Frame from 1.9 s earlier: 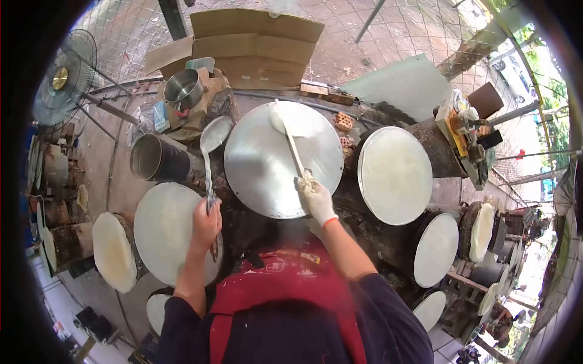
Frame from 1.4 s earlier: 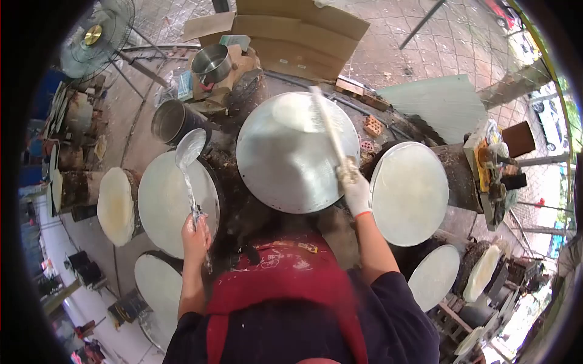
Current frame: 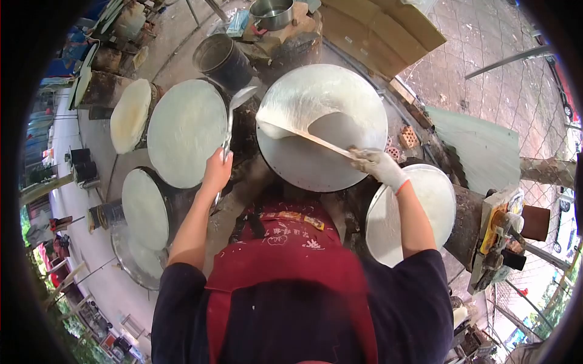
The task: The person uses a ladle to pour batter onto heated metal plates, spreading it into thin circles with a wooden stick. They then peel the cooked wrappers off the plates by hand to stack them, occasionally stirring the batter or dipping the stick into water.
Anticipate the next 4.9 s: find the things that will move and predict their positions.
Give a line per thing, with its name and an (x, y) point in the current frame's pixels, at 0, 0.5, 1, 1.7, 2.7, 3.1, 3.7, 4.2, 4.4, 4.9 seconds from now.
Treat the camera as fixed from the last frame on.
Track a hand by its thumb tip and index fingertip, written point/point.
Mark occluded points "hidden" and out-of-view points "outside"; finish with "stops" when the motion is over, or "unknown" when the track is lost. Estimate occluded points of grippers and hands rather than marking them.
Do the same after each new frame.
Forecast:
metal ladle: (228, 136) (245, 174) (184, 149) (199, 180) (225, 190) (231, 179) (257, 184) (294, 155) (288, 163) (273, 175)
flat wooden stick: (308, 136) (308, 159) (255, 132) (332, 165) (373, 103) (343, 171) (346, 166) (357, 187) (319, 179) (310, 188)
left hand: (231, 152)/(225, 157) (233, 198)/(226, 198) (183, 182)/(187, 182) (200, 212)/(205, 213) (229, 220)/(232, 221) (231, 213)/(235, 214) (254, 211)/(256, 214) (294, 170)/(294, 177) (292, 169)/(292, 177) (278, 178)/(275, 183)
right hand: (361, 162)/(353, 155) (351, 182)/(346, 177) (250, 170)/(252, 172) (316, 201)/(312, 204) (376, 133)/(383, 134) (332, 213)/(330, 207) (350, 212)/(353, 198) (344, 232)/(346, 221) (314, 225)/(315, 216) (300, 224)/(302, 217)

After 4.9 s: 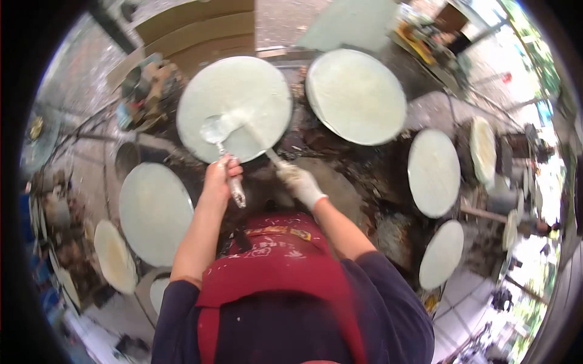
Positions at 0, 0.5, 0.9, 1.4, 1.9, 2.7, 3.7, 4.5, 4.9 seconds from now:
metal ladle: (223, 155) (182, 164) (265, 133) (312, 99) (288, 88) (374, 105) (372, 223) (245, 359) (254, 352)
flat wooden stick: (260, 142) (253, 152) (413, 109) (413, 104) (413, 116) (534, 119) hidden (267, 336) (266, 337)
thin round wrapper: (357, 96) (357, 96) (357, 96) (358, 98) (365, 101) (514, 167) (483, 150) stops
left hand: (229, 154)/(229, 158) (170, 184)/(185, 180) (242, 151)/(265, 152) (292, 109)/(312, 114) (271, 92)/(284, 96) (366, 117)/(371, 117) (367, 247)/(384, 241) (252, 363)/(253, 362) (256, 354)/(260, 354)
right hand: (282, 172)/(279, 169) (296, 186)/(291, 183) (388, 137)/(406, 139) (389, 128)/(401, 132) (396, 121)/(401, 122) (535, 149)/(536, 148) (482, 165)/(485, 162) (302, 344)/(293, 337) (297, 345)/(289, 340)

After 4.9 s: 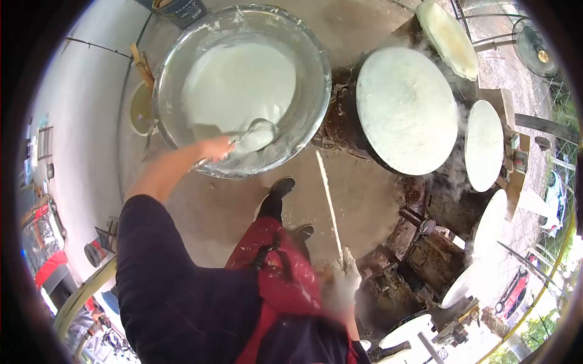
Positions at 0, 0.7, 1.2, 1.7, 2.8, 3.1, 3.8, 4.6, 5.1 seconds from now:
metal ladle: (237, 143) (187, 285) (225, 205) (426, 327) (468, 296) (489, 286) (500, 273) (494, 270) (493, 268)
flat wooden stick: (330, 205) (279, 235) (420, 260) (393, 329) (456, 308) (455, 302) (466, 297) (471, 287) (470, 293)
left hand: (235, 146)/(230, 152) (165, 282)/(179, 299) (236, 244)/(255, 249) (428, 325)/(416, 329) (466, 296)/(467, 292) (485, 284)/(488, 284) (494, 277)/(493, 277) (489, 275)/(486, 276) (488, 273)/(485, 274)
right hand: (336, 264)/(346, 251) (317, 299)/(321, 283) (373, 302)/(388, 292) (363, 336)/(367, 334) (446, 307)/(443, 309) (446, 302)/(446, 303) (457, 303)/(457, 300) (457, 303)/(457, 300) (457, 308)/(457, 305)

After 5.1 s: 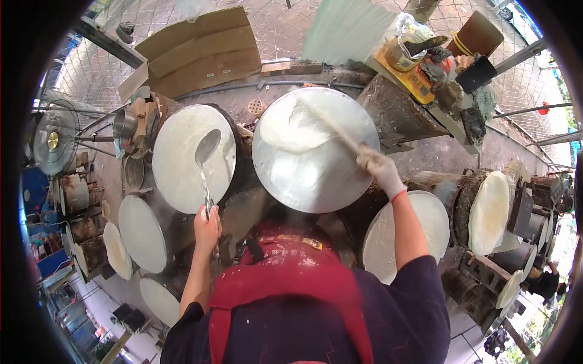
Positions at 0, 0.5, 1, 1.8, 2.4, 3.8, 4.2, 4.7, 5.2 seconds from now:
metal ladle: (205, 187) (217, 172) (240, 182) (175, 192) (193, 220) (233, 220) (277, 175) (288, 178) (255, 180)
flat wooden stick: (330, 126) (306, 137) (298, 159) (292, 176) (322, 186) (354, 181) (360, 173) (318, 199) (311, 185)
left hand: (214, 207)/(218, 211) (223, 190)/(221, 196) (235, 205)/(228, 202) (178, 214)/(183, 216) (200, 238)/(207, 240) (239, 235)/(244, 238) (281, 188)/(280, 195) (294, 181)/(293, 188) (234, 181)/(244, 198)
right hand: (363, 161)/(360, 155) (350, 162)/(345, 156) (346, 179)/(341, 175) (277, 209)/(282, 211) (316, 218)/(316, 220) (362, 223)/(355, 223) (364, 216)/(362, 206) (314, 232)/(310, 226) (313, 239)/(312, 231)

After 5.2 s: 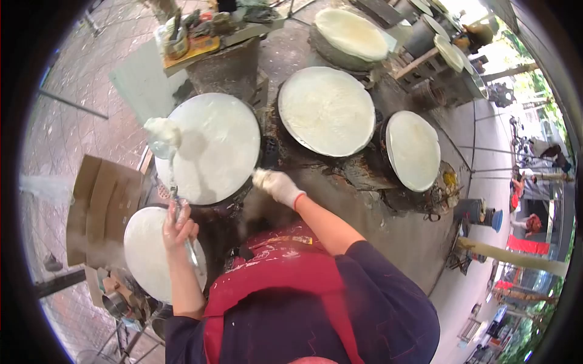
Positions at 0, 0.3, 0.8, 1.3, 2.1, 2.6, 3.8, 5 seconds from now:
metal ladle: (173, 187) (209, 165) (295, 117) (312, 90) (409, 115) (408, 119) (324, 171) (369, 358)
flat wooden stick: (214, 157) (348, 112) (375, 83) (397, 72) (441, 132) (432, 122) (316, 28) (345, 343)
thin round wrapper: (326, 111) (326, 111) (335, 109) (354, 98) (421, 55) (421, 55) hidden hidden
thin round wrapper: (413, 150) (413, 150) (413, 150) (413, 150) (413, 150) (411, 150) (358, 32) hidden
left hand: (166, 204)/(180, 203) (190, 178)/(211, 176) (276, 129)/(303, 128) (300, 95)/(313, 102) (404, 119)/(416, 126) (403, 125)/(416, 131) (330, 194)/(344, 184) (375, 356)/(375, 355)
right hand: (261, 179)/(257, 178) (352, 147)/(350, 139) (373, 115)/(388, 111) (389, 94)/(388, 89) (441, 163)/(443, 157) (438, 150)/(440, 144) (357, 44)/(353, 35) (369, 330)/(358, 329)

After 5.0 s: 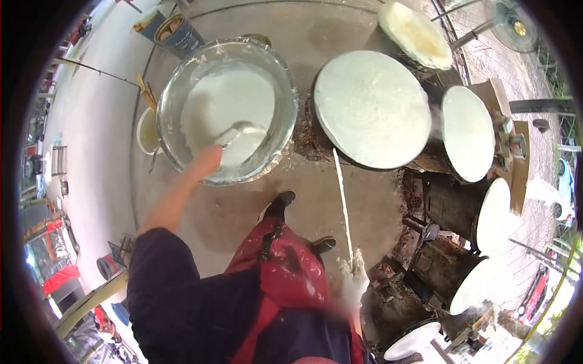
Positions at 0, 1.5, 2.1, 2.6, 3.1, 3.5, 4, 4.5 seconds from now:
metal ladle: (228, 141) (163, 141) (417, 331) outside (442, 352) (454, 340) (459, 335) (456, 333)
flat wooden stick: (343, 205) (383, 241) (382, 335) outside (409, 360) (413, 354) (403, 362) (418, 352)
left hand: (220, 152)/(219, 152) (167, 138)/(182, 156) (417, 327)/(408, 332) outside (436, 349)/(438, 348) (452, 339)/(450, 337) stops
right hand: (344, 263)/(357, 253) (346, 290)/(359, 281) (346, 342)/(351, 342) outside (401, 357)/(401, 355) (400, 354)/(399, 354) (393, 360)/(394, 358) (400, 359)/(401, 357)

